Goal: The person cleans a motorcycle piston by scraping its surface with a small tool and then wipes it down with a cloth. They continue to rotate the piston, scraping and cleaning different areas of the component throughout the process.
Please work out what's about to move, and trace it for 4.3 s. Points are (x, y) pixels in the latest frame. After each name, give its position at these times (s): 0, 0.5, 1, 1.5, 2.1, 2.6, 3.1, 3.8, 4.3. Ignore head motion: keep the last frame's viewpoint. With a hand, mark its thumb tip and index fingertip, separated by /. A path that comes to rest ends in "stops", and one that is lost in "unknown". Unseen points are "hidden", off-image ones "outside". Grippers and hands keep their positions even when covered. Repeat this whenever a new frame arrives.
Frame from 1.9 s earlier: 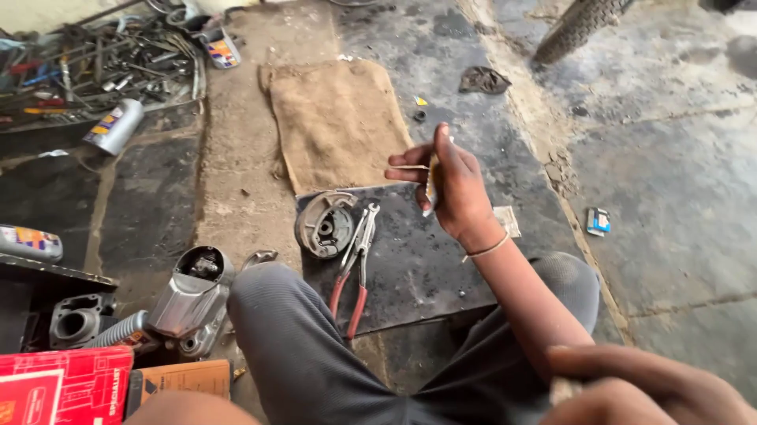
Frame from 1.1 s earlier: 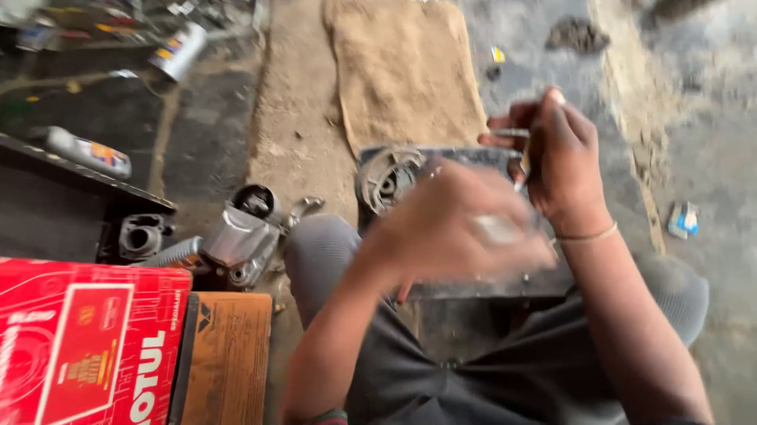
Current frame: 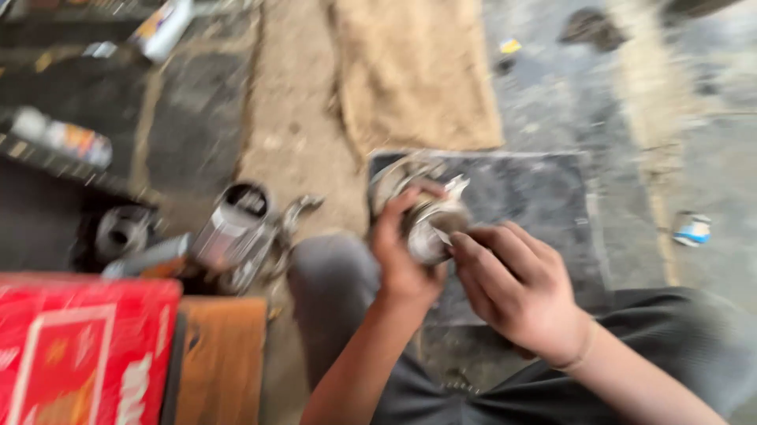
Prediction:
small piece of emery cloth: (444, 237) hidden hidden hidden hidden (439, 264) (433, 269) hidden hidden
right hand: (464, 251)/(457, 232) (436, 231)/(426, 220) (440, 222)/(429, 194) (451, 290)/(455, 278) (470, 263)/(465, 248) (468, 289)/(461, 257) (466, 290)/(460, 260) (464, 283)/(471, 267) (462, 289)/(468, 272)

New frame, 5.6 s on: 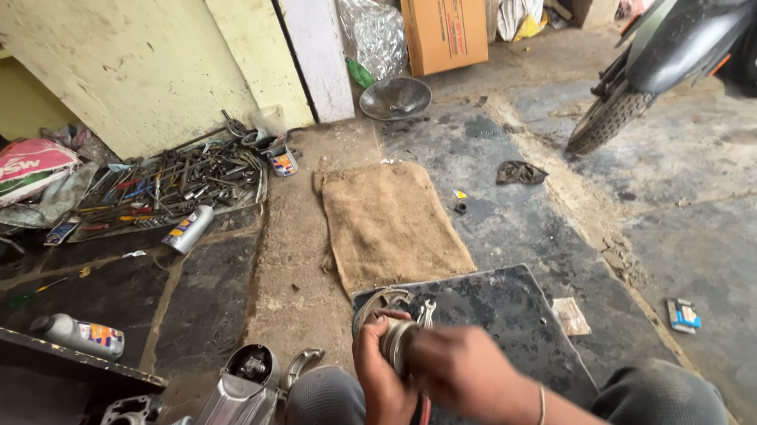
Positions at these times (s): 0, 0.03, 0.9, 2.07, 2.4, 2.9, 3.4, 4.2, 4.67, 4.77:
right hand: (422, 370)/(430, 355) (421, 368)/(430, 353) (425, 363)/(411, 330) (425, 348)/(424, 334) (433, 333)/(416, 312) (422, 351)/(416, 336) (424, 363)/(427, 352) (419, 365)/(430, 354) (424, 351)/(429, 343) (425, 349)/(429, 341)

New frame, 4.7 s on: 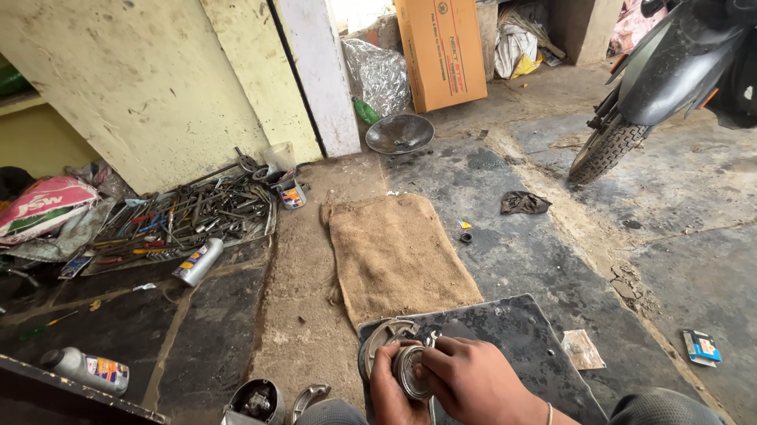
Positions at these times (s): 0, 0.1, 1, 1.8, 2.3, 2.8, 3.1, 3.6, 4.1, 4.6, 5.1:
metal motorcycle piston: (413, 371) (412, 370) (257, 250) (395, 366) (402, 373) (402, 368) (409, 372) stops
grey and yellow scraper blade: hidden hidden (456, 244) (454, 351) (453, 389) (433, 343) (427, 380) hidden hidden hidden hidden
left hand: (392, 343)/(413, 342) (392, 344)/(412, 342) (180, 219)/(238, 208) (367, 341)/(384, 338) (376, 348)/(392, 344) (378, 344)/(393, 341) (383, 347)/(399, 342) (386, 347)/(403, 346) (392, 349)/(409, 348) stops
right hand: (425, 379)/(430, 371) (426, 377)/(430, 368) (440, 146)/(445, 123) (509, 417)/(494, 394) (466, 391)/(445, 363) (444, 347)/(440, 351) (433, 384)/(421, 345) (434, 387)/(418, 349) (439, 379)/(427, 354) (436, 381)/(429, 347) (434, 387)/(435, 368)

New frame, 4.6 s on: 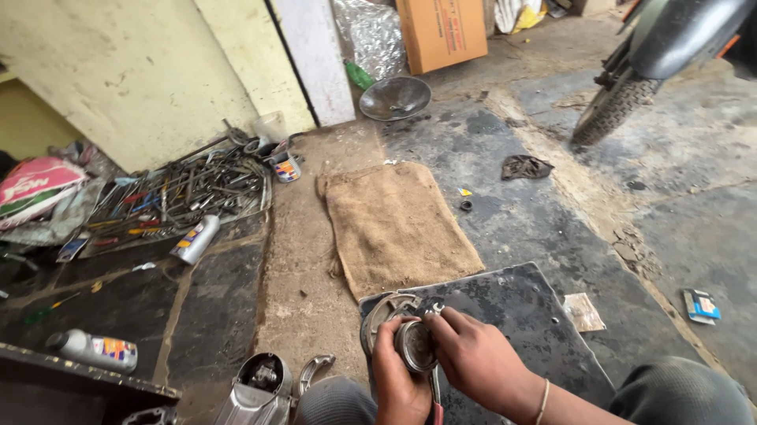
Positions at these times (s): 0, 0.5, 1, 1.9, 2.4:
right hand: (436, 349)/(427, 316) (434, 355)/(434, 337) (432, 362)/(433, 343) (435, 349)/(414, 321) (437, 360)/(431, 337)

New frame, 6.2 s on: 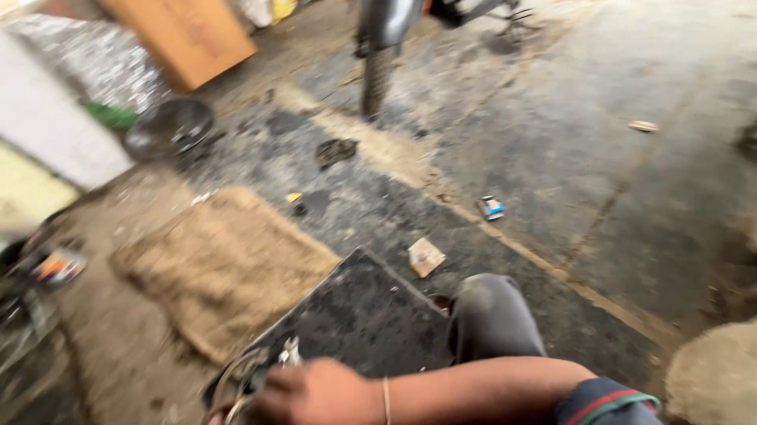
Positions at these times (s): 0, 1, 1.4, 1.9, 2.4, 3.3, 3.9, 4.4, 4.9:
metal motorcycle piston: (240, 412) outside outside (247, 424) (259, 420) (258, 418) (255, 417) (249, 422) (246, 423)
left hand: outside/(237, 417) (221, 423)/(228, 408) outside/(222, 421) (209, 422)/(223, 416) (218, 410)/(237, 396) (218, 407)/(237, 390) (215, 418)/(226, 406) (212, 418)/(221, 408) (210, 419)/(220, 408)
right hand: outside/(260, 415) outside outside outside outside outside outside outside outside

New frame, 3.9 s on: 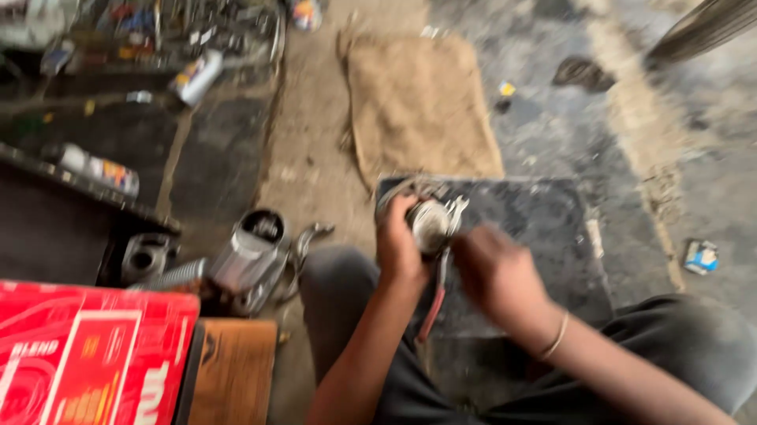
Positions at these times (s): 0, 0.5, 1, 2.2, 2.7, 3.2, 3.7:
metal motorcycle piston: (429, 226) (430, 225) (427, 224) (391, 213) (407, 217) (431, 242) (430, 246)
left hand: (404, 200)/(416, 199) (407, 198)/(419, 198) (405, 198)/(418, 197) (399, 174)/(416, 177) (390, 190)/(407, 189) (402, 212)/(414, 211) (408, 214)/(423, 214)
right hand: (453, 271)/(450, 258) (449, 254)/(450, 249) (449, 253)/(452, 249) unknown

